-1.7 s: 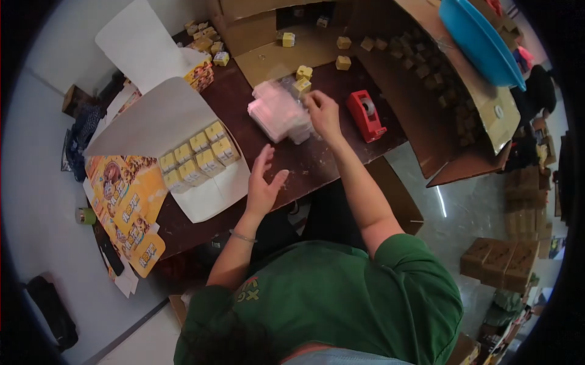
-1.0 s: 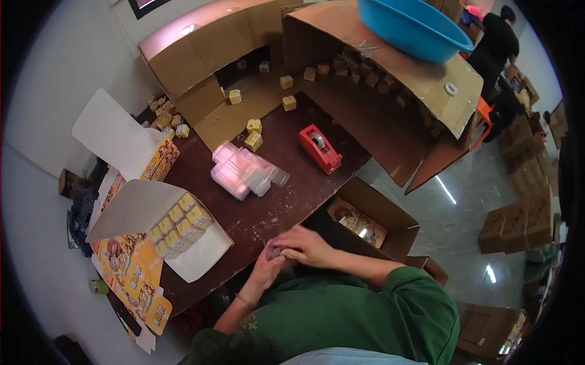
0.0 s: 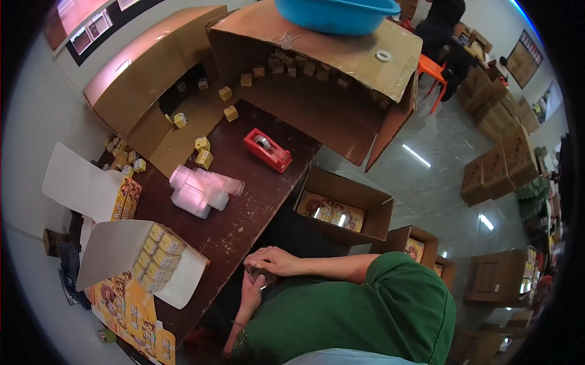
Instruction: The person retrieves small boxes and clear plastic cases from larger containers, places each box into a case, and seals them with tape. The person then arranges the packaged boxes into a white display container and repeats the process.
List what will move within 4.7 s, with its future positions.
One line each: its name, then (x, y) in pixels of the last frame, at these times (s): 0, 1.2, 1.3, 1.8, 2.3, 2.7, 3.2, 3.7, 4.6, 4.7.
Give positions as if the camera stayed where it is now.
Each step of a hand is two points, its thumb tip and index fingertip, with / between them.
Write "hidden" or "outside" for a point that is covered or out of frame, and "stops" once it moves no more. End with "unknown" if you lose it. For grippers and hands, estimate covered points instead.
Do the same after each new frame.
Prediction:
clear plastic case: (261, 276) (252, 235) (252, 237) (261, 212) (248, 218) (233, 224) (235, 238) (234, 249) (228, 238) (229, 231)
small yellow printed box: hidden hidden hidden (248, 168) (263, 174) (243, 217) (245, 233) (248, 244) (230, 238) (229, 231)
left hand: (261, 275)/(256, 258) (231, 224)/(242, 227) (232, 224)/(243, 229) (234, 188)/(252, 187) (212, 211)/(237, 199) (204, 227)/(210, 211) (207, 239)/(211, 224) (211, 253)/(215, 239) (240, 244)/(226, 230) (239, 236)/(222, 226)
right hand: (254, 265)/(246, 261) (285, 79)/(283, 68) (290, 72)/(289, 62) (249, 155)/(243, 153) (269, 182)/(260, 161) (253, 230)/(246, 201) (254, 231)/(248, 219) (252, 239)/(247, 232) (220, 182)/(216, 175) (210, 163)/(204, 150)

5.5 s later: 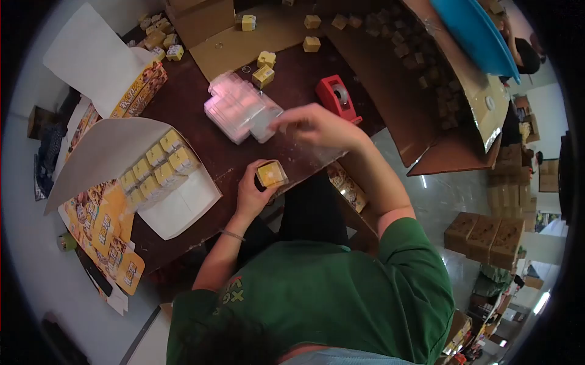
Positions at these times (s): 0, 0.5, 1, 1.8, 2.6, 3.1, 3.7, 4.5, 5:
clear plastic case: (270, 175) (271, 182) (269, 175) (269, 173) (269, 174) (268, 174) (269, 173) (270, 174) (282, 179)
small yellow printed box: (270, 174) (271, 179) (268, 173) (270, 172) (269, 173) (269, 173) (269, 172) (271, 176) (284, 184)
small yellow and white box: (249, 23) (247, 24) (299, 107) (301, 134) (307, 145) (298, 161) (301, 154) (263, 166) (276, 178)
right hand: (291, 133)/(273, 123) (246, 31)/(242, 14) (290, 115)/(299, 98) (299, 142)/(294, 121) (304, 157)/(307, 136) (301, 172)/(298, 149) (312, 172)/(295, 150) (273, 176)/(263, 158) (285, 192)/(284, 167)

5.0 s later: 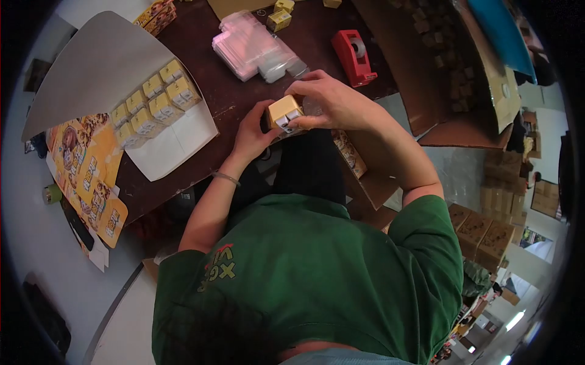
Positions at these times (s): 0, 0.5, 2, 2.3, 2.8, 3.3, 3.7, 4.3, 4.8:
clear plastic case: (288, 122) (279, 122) (275, 123) (277, 123) (321, 92) (351, 84) (349, 84) (345, 81) (358, 85)
small yellow printed box: (289, 128) hidden hidden hidden hidden hidden hidden hidden (351, 84)
small yellow and white box: (284, 112) (280, 119) (275, 121) (278, 121) (324, 92) (354, 83) (352, 83) (348, 80) (366, 86)
left hand: (281, 130)/(274, 104) (283, 131)/(276, 105) (274, 122)/(276, 103) (288, 129)/(276, 104) (325, 99)/(329, 76) (356, 88)/(361, 76) (355, 88)/(358, 75) (350, 76)/(350, 69) (339, 73)/(341, 64)
right hand: (294, 127)/(295, 101) (286, 130)/(283, 108) (276, 113)/(279, 105) (278, 113)/(296, 97) (353, 97)/(361, 71) (366, 72)/(363, 72) (371, 79)/(368, 83) (353, 90)/(362, 88) (355, 95)/(369, 69)

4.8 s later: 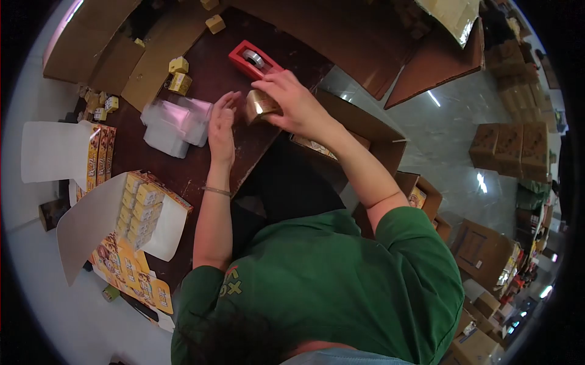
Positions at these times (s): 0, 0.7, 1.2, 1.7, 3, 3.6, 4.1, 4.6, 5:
clear plastic case: (261, 106) (268, 103) (265, 100) (247, 137) (151, 240) stops
small yellow printed box: (257, 108) (269, 102) (265, 99) (256, 135) (156, 239) stops
small yellow and white box: (268, 102) hidden hidden (236, 138) (146, 242) stops
clear plastic case: hidden hidden hidden hidden (179, 120) (207, 181) (217, 203) (227, 221) (238, 212)
left hand: (236, 109)/(239, 93) (270, 107)/(270, 82) (265, 102)/(264, 86) (222, 150)/(235, 145) (162, 253)/(143, 254) (208, 197)/(211, 174) (215, 218)/(225, 183) (231, 223)/(235, 192) (236, 225)/(248, 191)
right hand: (262, 119)/(256, 86) (286, 82)/(285, 83) (276, 108)/(275, 89) (256, 155)/(239, 135) (174, 115)/(183, 103) (213, 181)/(200, 161) (217, 193)/(216, 186) (229, 206)/(219, 195) (236, 207)/(232, 202)

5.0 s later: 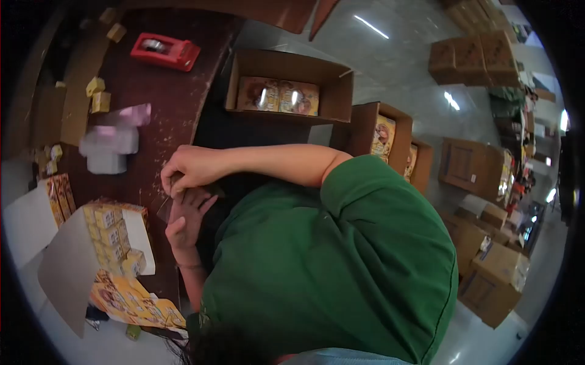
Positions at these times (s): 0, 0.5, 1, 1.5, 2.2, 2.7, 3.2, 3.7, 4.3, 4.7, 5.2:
clear plastic case: (183, 203) (198, 193) (208, 194) (212, 208) (178, 189) (159, 164) (176, 160) (171, 149) (186, 193) (153, 176) (141, 195)
small yellow printed box: hidden hidden hidden hidden hidden hidden outside outside (160, 163) (140, 170) (144, 179)
left hand: (184, 217)/(187, 177) (182, 207)/(198, 176) (202, 195)/(213, 175) (200, 198)/(210, 183) (199, 193)/(166, 163) (159, 169)/(143, 154) (143, 155)/(156, 155) (140, 140)/(154, 133) (149, 161)/(173, 157) (121, 197)/(125, 174) (122, 211)/(119, 191)
right hand: (177, 198)/(173, 194) (189, 191)/(185, 185) (217, 195)/(213, 194) (200, 202)/(190, 197) (188, 188)/(179, 183) (173, 175)/(138, 151) outside outside (173, 161)/(132, 162) (151, 178)/(126, 148) (150, 190)/(133, 164)

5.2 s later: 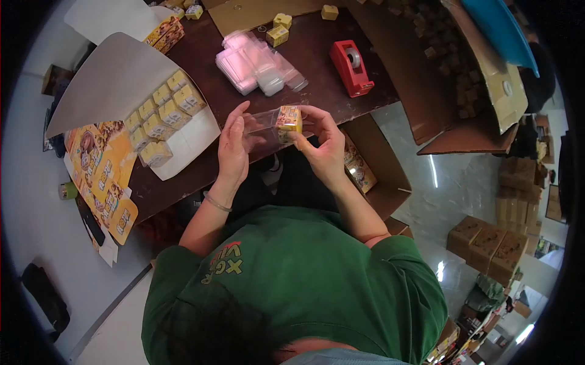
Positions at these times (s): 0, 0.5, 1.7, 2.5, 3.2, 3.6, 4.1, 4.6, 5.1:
clear plastic case: (271, 128) (252, 139) (257, 149) (266, 164) (264, 119) (265, 119) (264, 115) stops
small yellow printed box: (289, 123) (270, 136) (261, 145) (265, 176) (265, 118) (266, 117) (265, 114) stops
small yellow and white box: (329, 13) (329, 13) (329, 13) (329, 13) (329, 13) (322, 12) (304, 89) (308, 94) (298, 106)
left hand: (237, 117)/(246, 103) (228, 133)/(228, 114) (234, 138)/(253, 140) (261, 159)/(279, 133) (272, 125)/(259, 103) stops
right hand: (291, 135)/(299, 108) (276, 147)/(278, 123) (275, 157)/(274, 145) (288, 164)/(276, 159) (283, 15)/(285, 11) (311, 12)/(325, 6) (319, 88)/(304, 75) (316, 91)/(309, 90) (299, 120)/(305, 96)

